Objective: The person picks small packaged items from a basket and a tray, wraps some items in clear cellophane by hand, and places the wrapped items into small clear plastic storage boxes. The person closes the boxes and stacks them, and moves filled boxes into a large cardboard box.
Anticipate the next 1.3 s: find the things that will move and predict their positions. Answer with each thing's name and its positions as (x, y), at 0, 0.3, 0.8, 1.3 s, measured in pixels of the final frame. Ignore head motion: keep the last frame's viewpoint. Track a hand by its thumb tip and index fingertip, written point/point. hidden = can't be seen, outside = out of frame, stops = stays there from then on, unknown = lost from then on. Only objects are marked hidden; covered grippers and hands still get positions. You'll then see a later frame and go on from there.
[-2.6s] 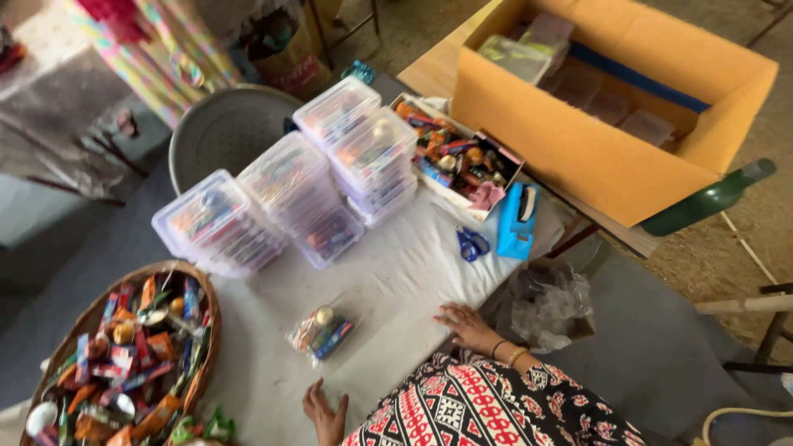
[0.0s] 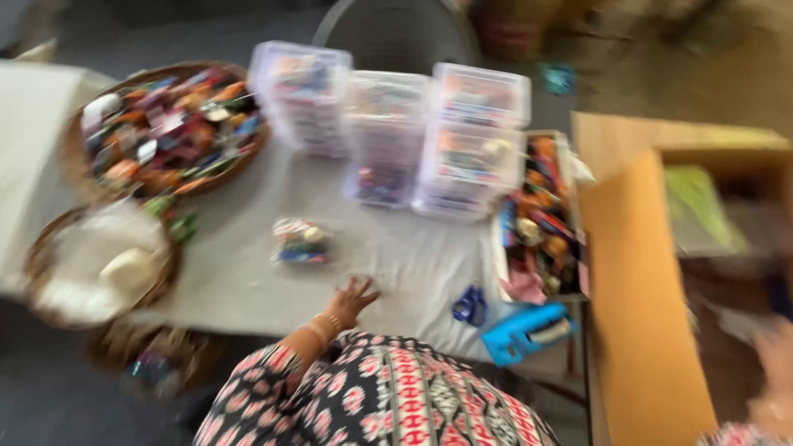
empty clear plastic box with hinged lid: (741, 326) outside (626, 289) (328, 252)
left hand: (356, 324)/(379, 293) (351, 313)/(378, 281) (374, 318)/(383, 293) (311, 277)/(321, 257)
right hand: (732, 319)/(754, 314) outside (609, 366)/(616, 375) (335, 320)/(339, 304)

